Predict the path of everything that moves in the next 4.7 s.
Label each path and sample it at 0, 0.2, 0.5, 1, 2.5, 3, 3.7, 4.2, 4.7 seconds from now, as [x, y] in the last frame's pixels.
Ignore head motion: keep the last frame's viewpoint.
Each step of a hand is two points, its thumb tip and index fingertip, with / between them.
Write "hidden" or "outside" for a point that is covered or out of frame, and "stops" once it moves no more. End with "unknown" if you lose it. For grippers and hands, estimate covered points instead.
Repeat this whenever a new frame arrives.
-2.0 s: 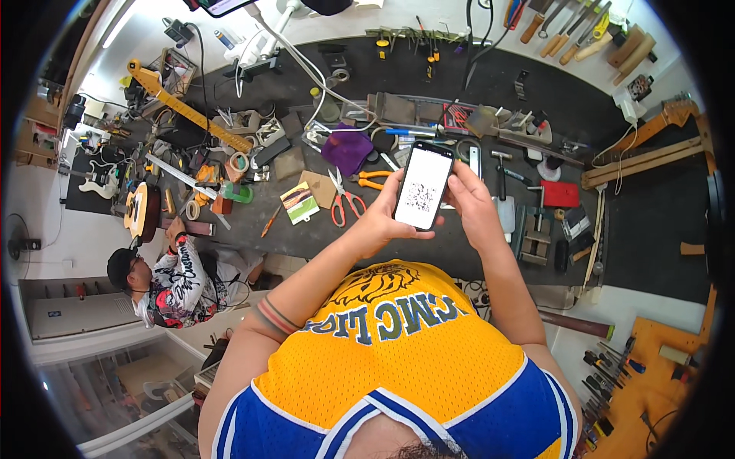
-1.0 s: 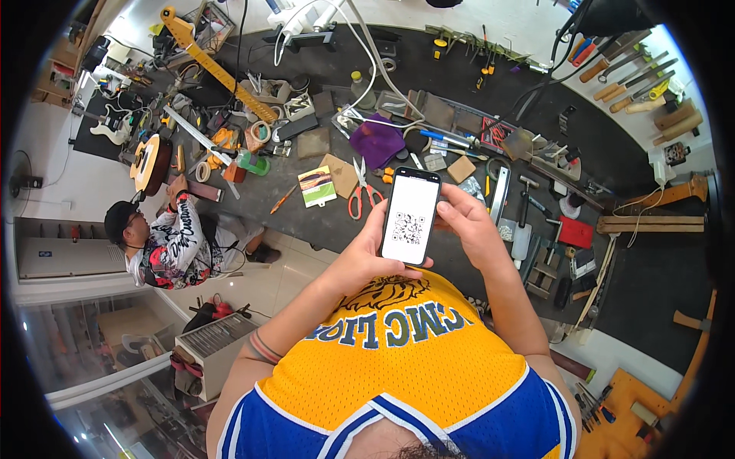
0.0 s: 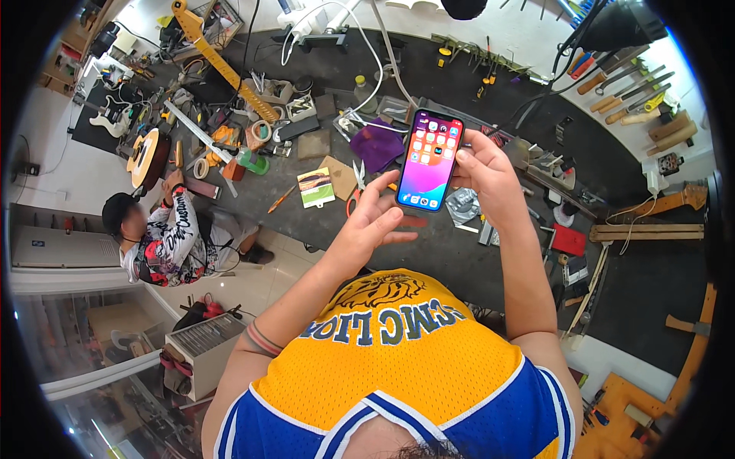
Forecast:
black smartphone: [430, 161] [464, 104] [469, 1] outside outside stops
left hand: [398, 202]/[398, 173] [396, 222]/[392, 192] [400, 245]/[400, 222] [394, 252]/[394, 232] unknown
right hand: [463, 143]/[449, 126] [499, 100]/[489, 84] [497, 7]/outside outside [438, 1]/outside [439, 13]/[454, 3] [469, 173]/[486, 140] [452, 282]/[460, 272] [451, 284]/[462, 277]

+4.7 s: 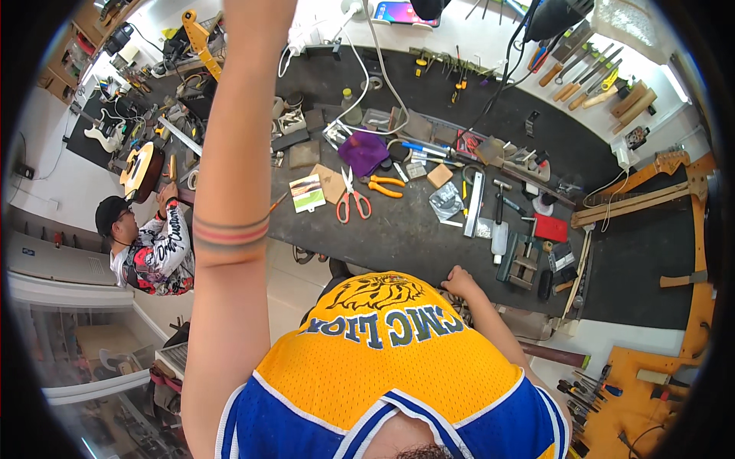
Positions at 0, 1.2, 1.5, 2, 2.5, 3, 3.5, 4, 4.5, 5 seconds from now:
orange-handled cutting pliers: [381, 184] [384, 182] [393, 204] [491, 236] [632, 222] [656, 318] [700, 318] hidden hidden hidden
left hand: outside [367, 186]/[367, 175] [382, 205]/[381, 198] [480, 226]/[486, 207] [373, 248]/[368, 230] [381, 252]/[364, 239] [374, 251]/[360, 235] [372, 250]/[361, 230] [373, 250]/[360, 236] [377, 251]/[365, 235]
right hand: [441, 282]/[452, 275] [441, 292]/[462, 275] [432, 282]/[453, 265] [481, 252]/[492, 238] [625, 217]/[633, 222] [658, 316]/[662, 320] unknown

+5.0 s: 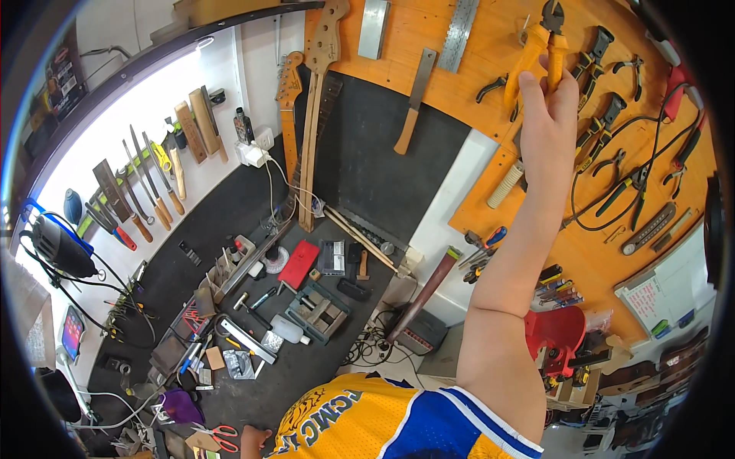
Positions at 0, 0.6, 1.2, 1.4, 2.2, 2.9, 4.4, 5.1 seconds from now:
orange-handled cutting pliers: [543, 48] [521, 41] hidden hidden hidden [518, 41] stops
small flat wooden tool: [363, 264] [363, 264] [363, 264] [363, 264] [365, 263] [365, 282] [513, 42] [528, 46]
right hand: [527, 70]/[538, 62] [510, 54]/[528, 62] [453, 158]/[468, 142] [362, 302]/[360, 284] [367, 276]/[370, 267] [368, 285]/[371, 292] [511, 65]/[524, 51] [397, 197]/[396, 192]

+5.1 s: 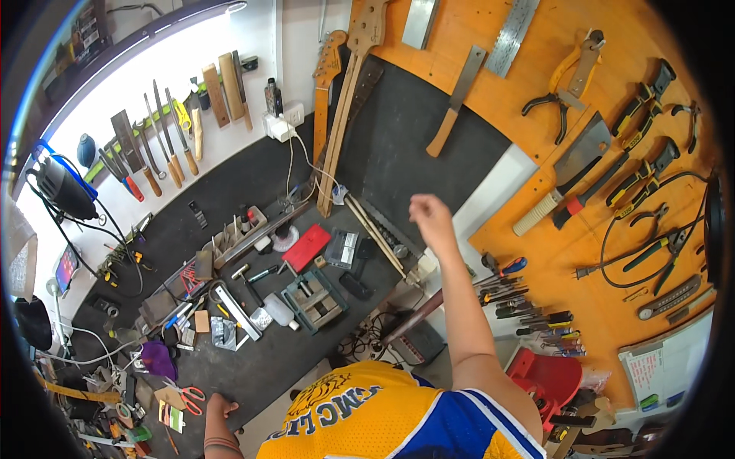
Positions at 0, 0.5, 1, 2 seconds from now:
black oblong case: [355, 286] [355, 286] [355, 285] [302, 390]
left hand: [239, 403]/[225, 407] [240, 400]/[226, 405] [238, 402]/[224, 406] [299, 396]/[304, 388]
right hand: [418, 201]/[419, 194] [413, 182]/[417, 177] [359, 300]/[369, 279] [310, 389]/[312, 386]

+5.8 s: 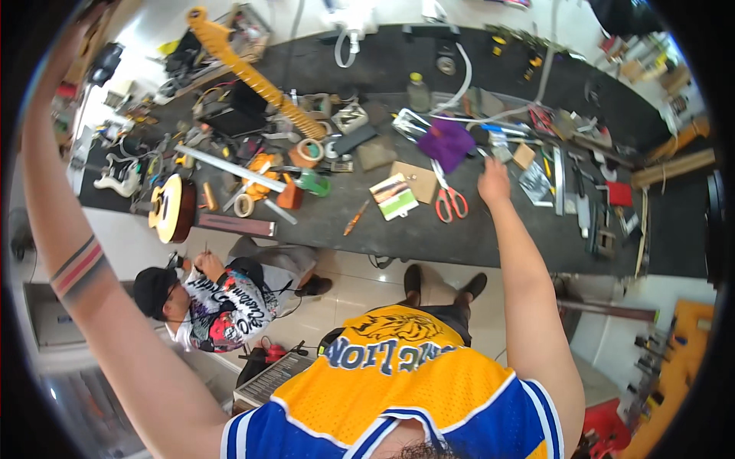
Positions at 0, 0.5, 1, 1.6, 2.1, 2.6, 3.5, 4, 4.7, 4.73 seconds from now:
small silver metal piece: hidden [495, 165] [512, 374] [527, 457] outside outside outside outside outside outside
clear plastic drawer of small parts: hidden hidden hidden [520, 440] [503, 451] stops
right hand: [486, 169]/[487, 154] [491, 163]/[495, 163] [497, 357]/[497, 349] [531, 455]/[531, 453] outside outside outside outside outside outside

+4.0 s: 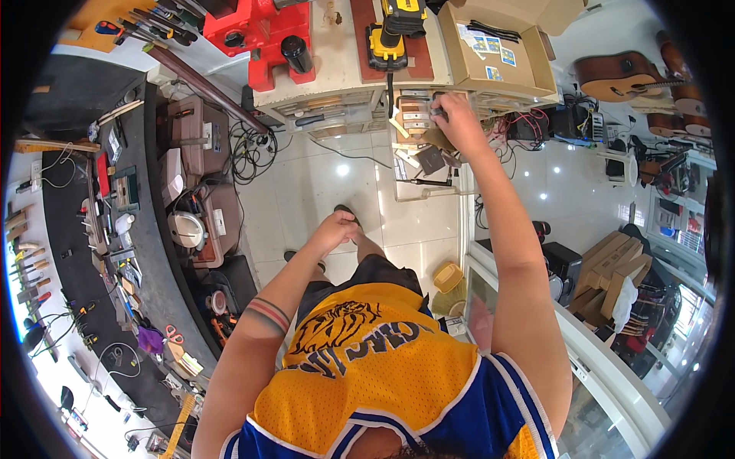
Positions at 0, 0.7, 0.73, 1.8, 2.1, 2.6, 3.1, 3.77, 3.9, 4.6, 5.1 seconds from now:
small silver metal piece: [438, 111] [461, 108] [461, 108] [460, 99] [453, 110] hidden hidden hidden hidden hidden hidden
long aluminium bar: [123, 254] [123, 254] [123, 254] [123, 254] [123, 254] [123, 254] [123, 254] [123, 254] [123, 254] [122, 253] [131, 265]
left hand: [356, 221]/[354, 216] [350, 224]/[348, 218] [350, 224]/[348, 218] [395, 216]/[394, 208] [381, 217]/[380, 212] [371, 217]/[370, 210] [357, 218]/[356, 210] [245, 263]/[240, 254] [213, 283]/[210, 277] [157, 308]/[159, 306] [139, 266]/[146, 260]
right hand: [439, 115]/[439, 104] [474, 107]/[471, 98] [473, 108]/[470, 98] [475, 104]/[475, 98] [469, 112]/[469, 106] [465, 108]/[463, 105] [439, 116]/[449, 119] [297, 187]/[304, 180] [220, 235]/[222, 225] [140, 241]/[135, 233] [142, 264]/[154, 262]

